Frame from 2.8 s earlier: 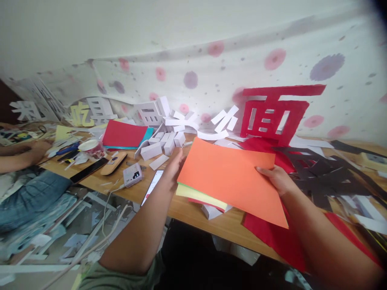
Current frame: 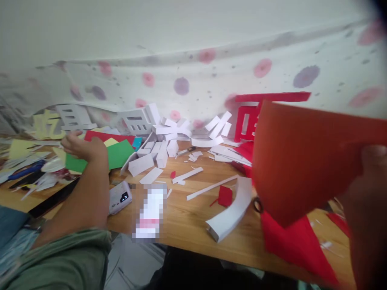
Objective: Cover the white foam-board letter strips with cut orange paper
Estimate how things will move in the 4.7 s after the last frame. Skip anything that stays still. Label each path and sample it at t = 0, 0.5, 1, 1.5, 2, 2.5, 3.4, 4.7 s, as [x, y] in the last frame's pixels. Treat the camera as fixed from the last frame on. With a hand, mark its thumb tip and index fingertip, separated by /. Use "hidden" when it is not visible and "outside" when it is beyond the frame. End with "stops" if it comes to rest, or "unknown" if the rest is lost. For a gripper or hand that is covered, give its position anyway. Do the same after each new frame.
orange paper sheet: [299, 154] [319, 131] [292, 180] stops
curved white foam-board letter stroke: [233, 213] [236, 201] [208, 190] [210, 188] [241, 183] [230, 184] [226, 180] [215, 174]
yellow and black utility knife: outside outside outside outside outside outside outside [262, 175]
left hand: [98, 136]/[82, 133] [250, 239]/[247, 197] [221, 213]/[205, 190] [215, 216]/[201, 191] [264, 231]/[249, 190] [247, 186]/[254, 178] [223, 167]/[230, 169] [210, 161]/[226, 164]

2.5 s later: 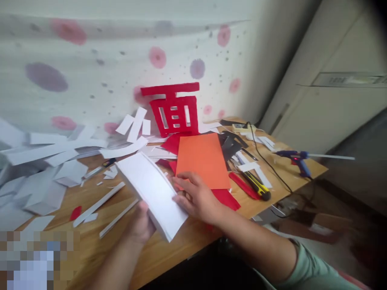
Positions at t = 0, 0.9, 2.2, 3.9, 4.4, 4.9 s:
curved white foam-board letter stroke: [152, 193] [151, 190] [138, 188] hidden [155, 186] [153, 185]
yellow and black utility knife: [256, 184] [258, 173] [168, 175] [161, 208] [164, 196] [163, 201]
left hand: [142, 201]/[166, 180] [130, 183]/[144, 180] [110, 183]/[138, 175] unknown
right hand: [175, 197]/[172, 181] [250, 181]/[248, 173] [166, 186]/[159, 173] [157, 220]/[165, 204] [160, 210]/[166, 196] [159, 212]/[166, 199]

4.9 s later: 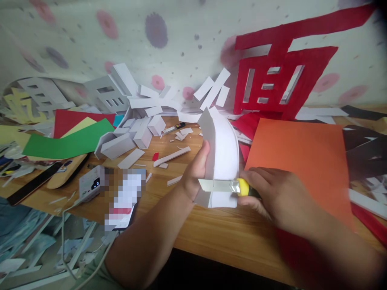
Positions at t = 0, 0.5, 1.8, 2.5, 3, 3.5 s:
curved white foam-board letter stroke: [219, 160] [220, 158] [224, 161] [218, 156] [209, 154] [211, 157]
yellow and black utility knife: [241, 187] [243, 183] [245, 185] [253, 180] [249, 185] [252, 181]
left hand: [206, 142]/[239, 144] [210, 141]/[246, 154] [212, 142]/[251, 155] [201, 137]/[236, 145] [197, 130]/[206, 128] [193, 131]/[221, 137]
right hand: [239, 200]/[241, 185] [241, 198]/[242, 180] [243, 199]/[243, 180] [250, 195]/[247, 177] [246, 199]/[244, 179] [252, 192]/[250, 176]

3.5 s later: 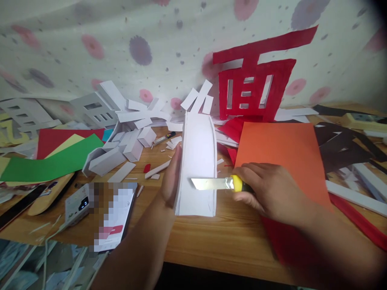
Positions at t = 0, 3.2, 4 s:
curved white foam-board letter stroke: [197, 164] [212, 169] [211, 191]
yellow and black utility knife: [236, 184] [251, 160] [241, 171]
left hand: [178, 142]/[205, 145] [210, 163]/[218, 156] [219, 178]/[213, 159]
right hand: [235, 195]/[235, 179] [254, 169]/[242, 153] [228, 156]/[222, 148]

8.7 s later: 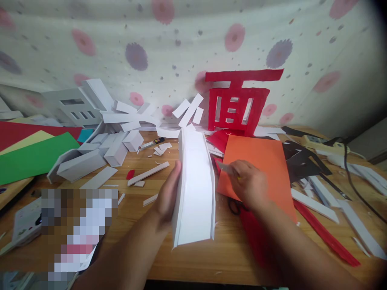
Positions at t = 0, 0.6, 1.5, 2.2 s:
curved white foam-board letter stroke: [195, 187] [200, 193] [201, 194] [201, 198]
yellow and black utility knife: [235, 173] [225, 187] [226, 191] [239, 171]
left hand: [183, 158]/[217, 170] [187, 163]/[223, 172] [190, 168]/[222, 178] [177, 182]/[211, 182]
right hand: [230, 169]/[230, 175] [228, 175]/[223, 180] [233, 182]/[224, 185] [234, 164]/[233, 172]

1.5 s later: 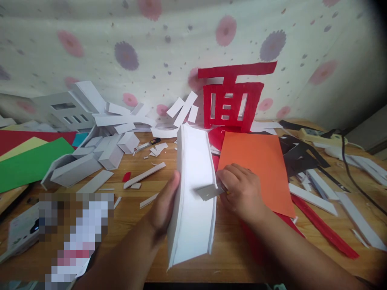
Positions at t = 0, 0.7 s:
yellow and black utility knife: [221, 190] [234, 170]
left hand: [181, 170]/[215, 178] [168, 184]/[204, 183]
right hand: [227, 180]/[218, 185] [228, 162]/[227, 171]

